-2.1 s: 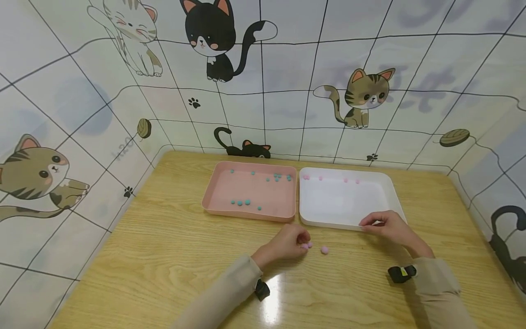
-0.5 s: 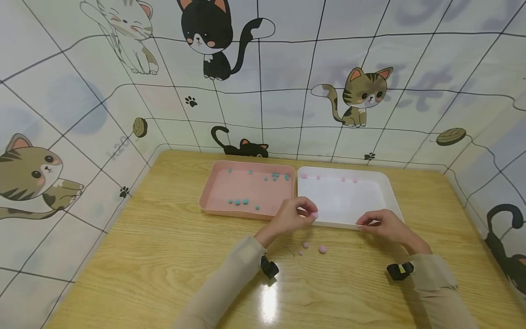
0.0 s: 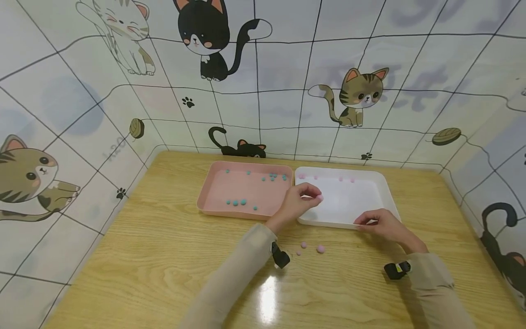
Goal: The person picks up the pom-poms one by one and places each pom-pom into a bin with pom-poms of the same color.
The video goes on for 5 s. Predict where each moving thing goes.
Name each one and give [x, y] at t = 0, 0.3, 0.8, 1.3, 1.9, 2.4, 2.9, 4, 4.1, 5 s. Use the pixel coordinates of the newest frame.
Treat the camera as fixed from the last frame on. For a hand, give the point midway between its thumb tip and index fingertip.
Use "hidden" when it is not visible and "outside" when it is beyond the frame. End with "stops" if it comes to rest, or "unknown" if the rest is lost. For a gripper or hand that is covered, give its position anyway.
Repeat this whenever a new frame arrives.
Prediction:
large pink pom-pom: [320, 197] [324, 192] [326, 186] [338, 219] stops
medium pink pom-pom: [303, 245] [303, 245] [303, 245] [303, 245] [303, 245] [303, 245] [303, 245] [306, 243] [306, 243] [323, 205]
left hand: [324, 197] [329, 191] [330, 184] [328, 185] [321, 205] [315, 226] [313, 238] [311, 244] [311, 243] [327, 207]

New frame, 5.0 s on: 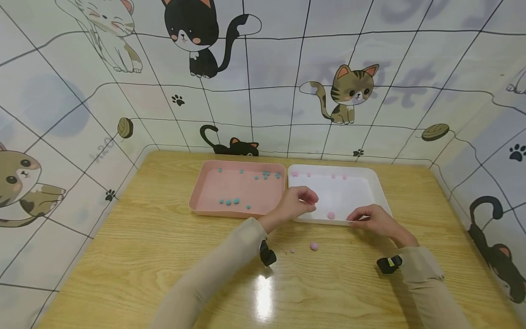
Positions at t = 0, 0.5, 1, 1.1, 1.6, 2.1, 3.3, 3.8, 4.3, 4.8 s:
medium pink pom-pom: [315, 204] [315, 185] [314, 177] stops
small pink pom-pom: [292, 250] [292, 250] [292, 250] [292, 250] [292, 250] [292, 250] hidden hidden [294, 248] [300, 241]
left hand: [319, 205] [321, 184] [321, 176] [320, 176] [317, 182] [316, 201] [303, 246] [299, 248] [298, 248] [303, 242]

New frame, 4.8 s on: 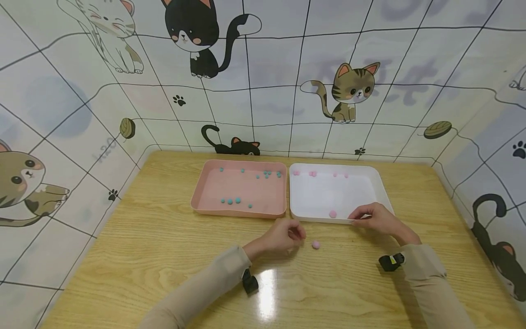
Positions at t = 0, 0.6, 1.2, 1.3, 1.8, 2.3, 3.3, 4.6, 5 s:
small pink pom-pom: [302, 240] [309, 213] [314, 193] [315, 190] [315, 198] hidden hidden hidden hidden
large pink pom-pom: [316, 244] [316, 244] [316, 244] [316, 244] [316, 244] [316, 244] [316, 244] [321, 241] [323, 226]
left hand: [304, 241] [314, 213] [318, 191] [319, 189] [321, 181] [323, 191] [327, 239] [327, 240] [330, 226]

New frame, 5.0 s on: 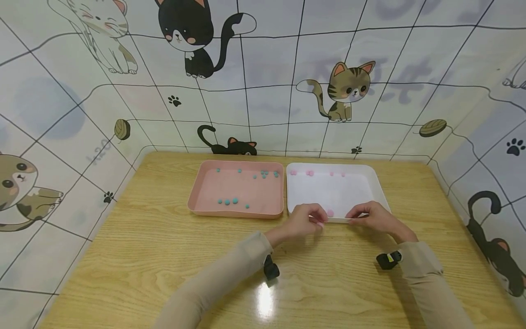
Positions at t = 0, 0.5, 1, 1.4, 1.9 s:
large pink pom-pom: [321, 225] [322, 202] [322, 184] [326, 176] [326, 201]
left hand: [327, 225] [327, 202] [326, 183] [330, 175] unknown

